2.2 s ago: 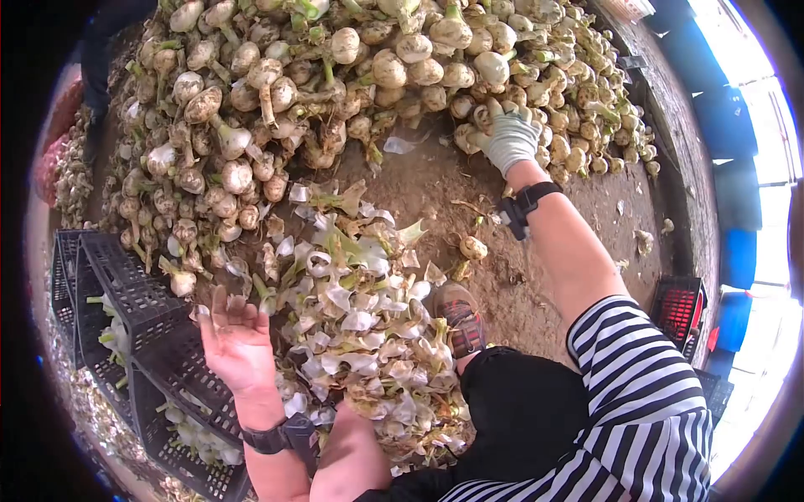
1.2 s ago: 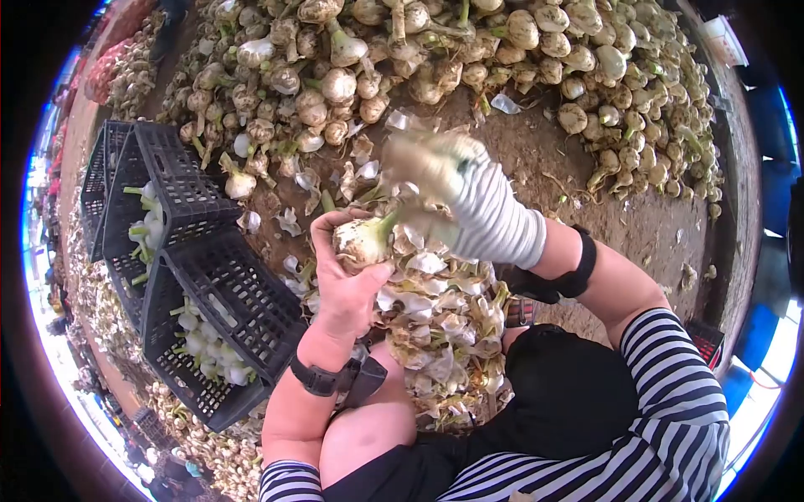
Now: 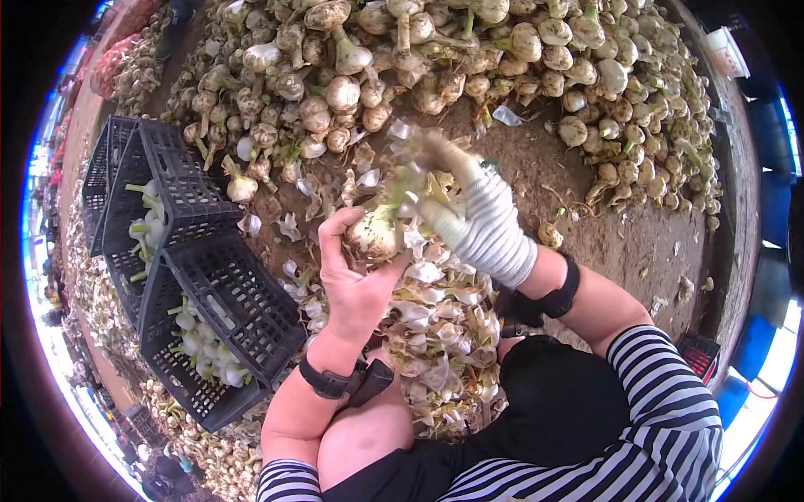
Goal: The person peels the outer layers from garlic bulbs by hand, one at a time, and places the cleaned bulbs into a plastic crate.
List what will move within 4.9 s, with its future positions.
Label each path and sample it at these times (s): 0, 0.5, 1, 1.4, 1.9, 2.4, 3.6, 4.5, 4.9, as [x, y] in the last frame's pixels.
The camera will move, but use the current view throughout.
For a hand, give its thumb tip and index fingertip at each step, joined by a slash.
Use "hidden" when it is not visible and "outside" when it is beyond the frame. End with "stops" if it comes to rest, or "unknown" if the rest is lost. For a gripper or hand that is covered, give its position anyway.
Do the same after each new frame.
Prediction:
garlic bulb: [374, 235] [386, 247] [374, 241] [382, 230] [400, 227] [389, 233] [393, 225] [124, 226] hidden
garlic bulb: [573, 131] [573, 131] [573, 131] [573, 131] [573, 131] [573, 131] [573, 131] [549, 138] [538, 141]
left hand: [403, 252]/[359, 211] [407, 270]/[380, 221] [390, 253]/[372, 219] [389, 233]/[371, 206] [388, 241]/[366, 202] [374, 253]/[358, 234] [356, 230]/[358, 224] [148, 268]/[167, 217] [389, 228]/[387, 215]
right hand: [423, 196]/[417, 153] [411, 238]/[377, 201] [407, 238]/[372, 200] [402, 201]/[386, 204] [422, 209]/[409, 208] [443, 175]/[449, 154] [442, 151]/[429, 135] [547, 123]/[577, 103] [536, 158]/[545, 136]

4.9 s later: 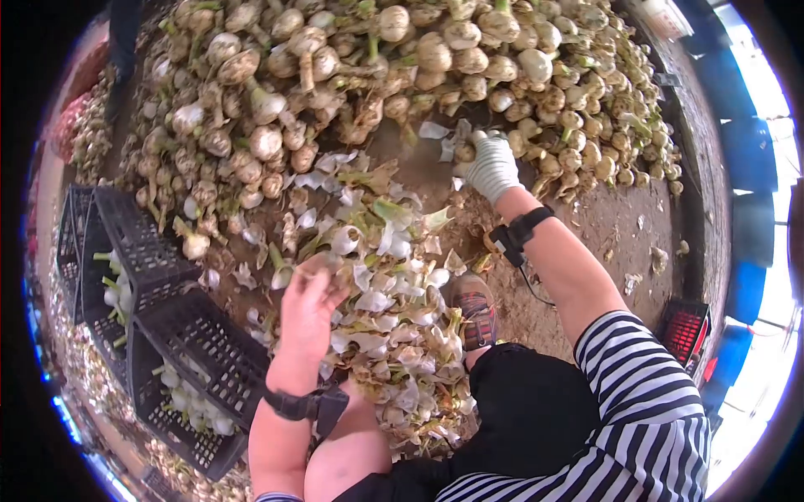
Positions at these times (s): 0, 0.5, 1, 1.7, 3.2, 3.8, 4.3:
garlic bulb: [466, 149] [314, 300] [310, 299] [306, 299] [282, 297] [280, 300] [288, 306]
left hand: [320, 270]/[321, 255] [356, 305]/[314, 261] [339, 310]/[311, 268] [332, 303]/[311, 270] [312, 313]/[282, 265] [272, 294]/[281, 256] [318, 320]/[286, 260]
right hand: [466, 168]/[472, 144] [323, 292]/[292, 255] [346, 287]/[302, 268] [344, 281]/[306, 262] [344, 204]/[346, 182] [340, 242]/[337, 234] [327, 255]/[334, 248]

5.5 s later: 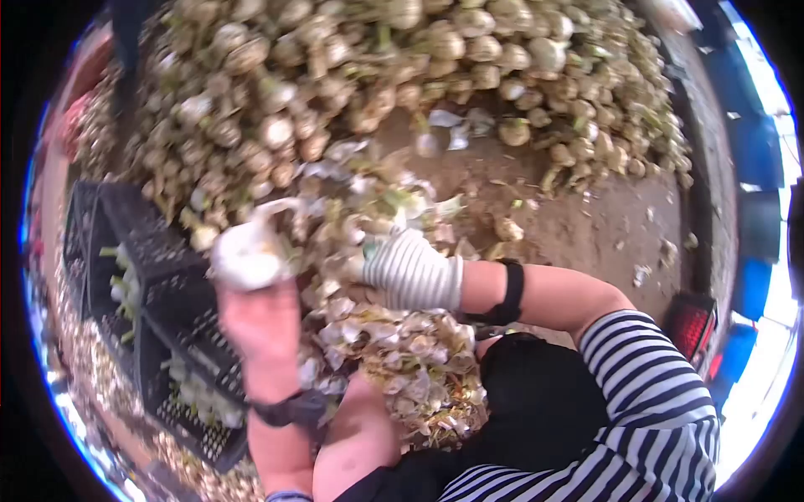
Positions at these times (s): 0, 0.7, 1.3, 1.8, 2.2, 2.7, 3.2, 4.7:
garlic bulb: [514, 131] [335, 273] [322, 281] [332, 276] [328, 266] [327, 264] [307, 276] [305, 266]
left hand: [221, 266]/[233, 231] [360, 301]/[330, 249] [334, 302]/[308, 255] [327, 278]/[331, 260] [337, 277]/[315, 246] [325, 288]/[312, 237] [314, 297]/[291, 240] [295, 270]/[291, 237]
right hand: [367, 276]/[359, 260] [371, 223]/[367, 194] [354, 274]/[303, 255] [357, 271]/[319, 247] [331, 241]/[322, 235] [351, 231]/[344, 228] [336, 229]/[330, 189] [323, 273]/[330, 253]

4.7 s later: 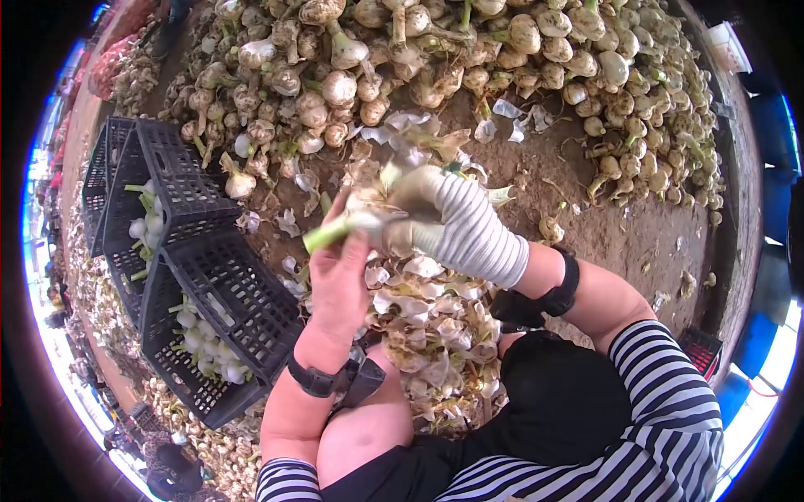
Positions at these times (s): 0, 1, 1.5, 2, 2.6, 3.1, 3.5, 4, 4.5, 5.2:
garlic bulb: [374, 221] [119, 189] hidden hidden hidden hidden hidden hidden hidden hidden
garlic bulb: hidden hidden [426, 94] [387, 249] [383, 242] [381, 236] [377, 223] [395, 230] [377, 216] [381, 218]
left hand: [352, 226]/[349, 194] [272, 216]/[302, 197] [344, 216]/[352, 204] [415, 263]/[374, 213] [412, 263]/[371, 213] [378, 229]/[377, 216] [361, 220]/[374, 199] [380, 240]/[366, 213] [375, 248]/[363, 232] [377, 252]/[374, 240]
right hand: [388, 232]/[395, 214] [441, 109]/[457, 87] [435, 143]/[452, 123] [396, 227]/[373, 171] [418, 244]/[373, 206] [417, 233]/[384, 186] [408, 196]/[393, 192] [416, 212]/[415, 211] [404, 233]/[418, 219] [407, 240]/[417, 221]

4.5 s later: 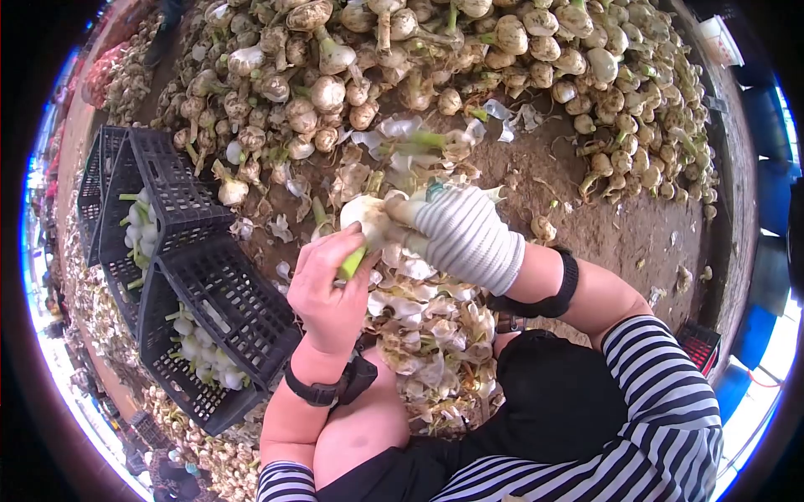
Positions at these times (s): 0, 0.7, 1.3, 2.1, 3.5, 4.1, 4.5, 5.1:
garlic bulb: [366, 221] [370, 223] [345, 214] hidden hidden hidden hidden hidden
garlic bulb: [450, 100] [450, 100] [450, 100] [450, 100] [372, 247] [381, 242] [379, 226] [388, 228]
pile of garlic peels: [430, 320] [430, 320] [430, 320] [401, 281] [425, 326] stops
left hand: [365, 252]/[352, 237] [367, 256]/[363, 245] [302, 236]/[299, 224] [238, 218]/[242, 200] [395, 269]/[374, 221] [373, 230]/[379, 225] [369, 225]/[372, 209] [365, 238]/[354, 220]
right hand: [393, 237]/[407, 222] [397, 243]/[406, 224] [431, 171]/[444, 131] [392, 258]/[387, 216] [423, 203]/[405, 155] [407, 234]/[374, 202] [396, 201]/[382, 195] [406, 207]/[397, 200]

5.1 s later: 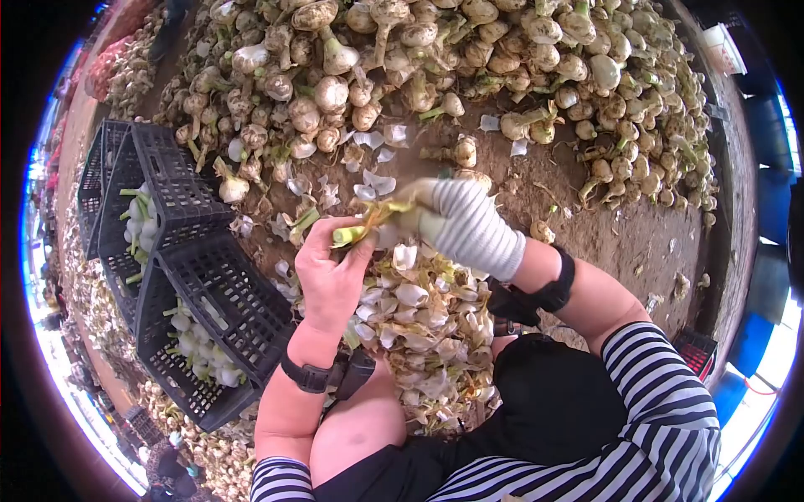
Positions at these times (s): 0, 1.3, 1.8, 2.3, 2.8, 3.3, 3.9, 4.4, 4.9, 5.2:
garlic bulb: [388, 230] [364, 210] [404, 196] [446, 143] [133, 374] hidden hidden hidden hidden hidden
garlic bulb: [465, 152] [465, 152] [465, 152] [460, 150] [458, 149] [379, 242] [362, 250] [378, 244] [383, 235] [365, 229]
left hand: [365, 239]/[354, 221] [323, 233]/[336, 215] [348, 245]/[348, 221] [365, 291]/[350, 242] [156, 344]/[157, 293] [380, 245]/[370, 215] [347, 245]/[356, 224] [374, 239]/[377, 227] [401, 247]/[369, 208] [349, 221]/[373, 209]
right hand: [407, 209]/[398, 201] [399, 201]/[404, 156] [392, 223]/[390, 172] [423, 178]/[431, 123] [449, 160]/[460, 133] [413, 202]/[415, 199] [406, 214]/[382, 177] [399, 236]/[364, 208] [401, 192]/[386, 179] [395, 211]/[384, 196]

